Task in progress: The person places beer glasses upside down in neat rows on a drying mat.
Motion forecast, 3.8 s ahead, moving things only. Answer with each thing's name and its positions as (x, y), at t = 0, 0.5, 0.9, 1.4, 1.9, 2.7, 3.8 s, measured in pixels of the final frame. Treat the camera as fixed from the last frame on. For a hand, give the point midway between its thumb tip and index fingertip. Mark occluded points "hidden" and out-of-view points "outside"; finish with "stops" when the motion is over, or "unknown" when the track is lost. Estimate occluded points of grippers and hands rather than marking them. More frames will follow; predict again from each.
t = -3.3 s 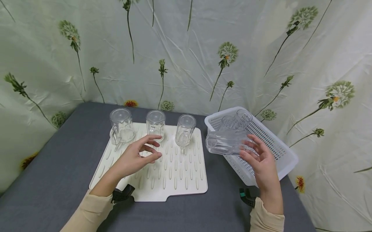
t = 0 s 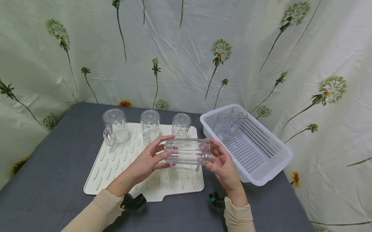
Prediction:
clear glass beer mug: (188, 152) (184, 153) (179, 153) (171, 154) (164, 154) (156, 152) (139, 152)
left hand: (171, 144) (167, 145) (162, 145) (154, 146) (147, 146) (138, 145) (121, 145)
right hand: (204, 152) (200, 153) (196, 154) (197, 154) (198, 155) (202, 150) (217, 139)

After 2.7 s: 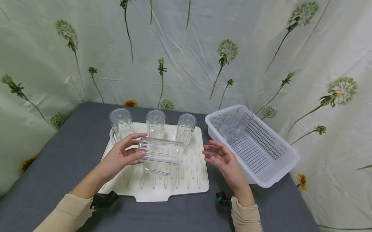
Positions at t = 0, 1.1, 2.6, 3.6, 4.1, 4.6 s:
clear glass beer mug: (162, 152) (145, 152) (126, 152) (113, 154) (108, 156) (105, 159)
left hand: (144, 145) (127, 144) (109, 144) (100, 145) (97, 147) (97, 152)
right hand: (208, 151) (222, 140) (235, 128) (237, 122) (235, 120) (234, 120)

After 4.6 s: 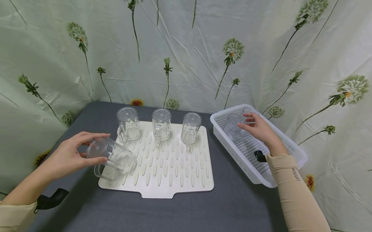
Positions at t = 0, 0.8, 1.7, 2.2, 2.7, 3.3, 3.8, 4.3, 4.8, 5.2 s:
clear glass beer mug: (232, 126) (232, 126) (232, 126) (232, 126) (234, 127) (237, 128) (239, 127) (241, 127) (244, 127) (246, 127)
left hand: (105, 149) (107, 152) (109, 147) (107, 147) (109, 146) (107, 146) (103, 144) (102, 139) (110, 135) (123, 133)
right hand: (239, 119) (238, 119) (234, 120) (234, 120) (235, 122) (238, 123) (241, 122) (245, 121) (252, 120) (259, 121)

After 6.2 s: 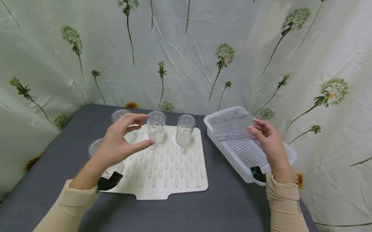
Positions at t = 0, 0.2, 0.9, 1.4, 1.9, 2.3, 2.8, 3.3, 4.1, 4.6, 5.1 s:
clear glass beer mug: (234, 128) (231, 130) (220, 135) (216, 137) (209, 141) (202, 143) (196, 147) (195, 147) (188, 149) (185, 152) (179, 151)
left hand: (148, 131) (153, 132) (169, 137) (172, 139) (178, 143) (181, 146) (184, 149) (182, 149) (176, 150) (175, 150) (170, 149)
right hand: (251, 124) (247, 125) (236, 130) (231, 133) (226, 136) (219, 139) (212, 144) (210, 145) (202, 148) (201, 148) (203, 146)

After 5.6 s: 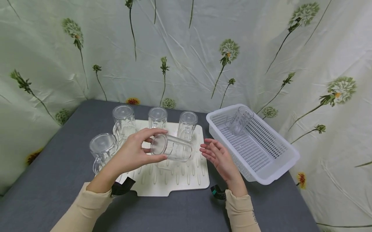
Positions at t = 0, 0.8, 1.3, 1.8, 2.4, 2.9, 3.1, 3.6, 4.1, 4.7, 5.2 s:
clear glass beer mug: (173, 148) (164, 149) (159, 150) (154, 152) stops
left hand: (165, 146) (158, 147) (154, 146) (150, 148) (151, 147) (150, 147) (150, 146) (151, 146) (149, 144) stops
right hand: (206, 143) (209, 138) (215, 132) (221, 129) (230, 125) (236, 122) (239, 121) (247, 121) (252, 120) (253, 119) (254, 116)

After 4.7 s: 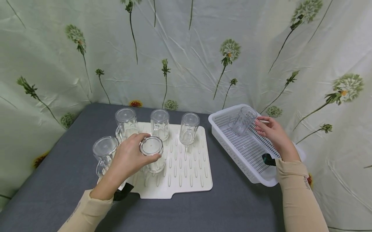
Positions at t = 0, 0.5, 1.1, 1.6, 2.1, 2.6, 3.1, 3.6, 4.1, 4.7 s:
left hand: (152, 146) (152, 145) (152, 145) (151, 145) (148, 144) (145, 145) (148, 147) (153, 154) (158, 158) (166, 162)
right hand: (256, 119) (257, 116) (255, 111) (255, 111) (255, 111) (253, 110) (251, 110) (249, 111) (247, 112) (247, 113)

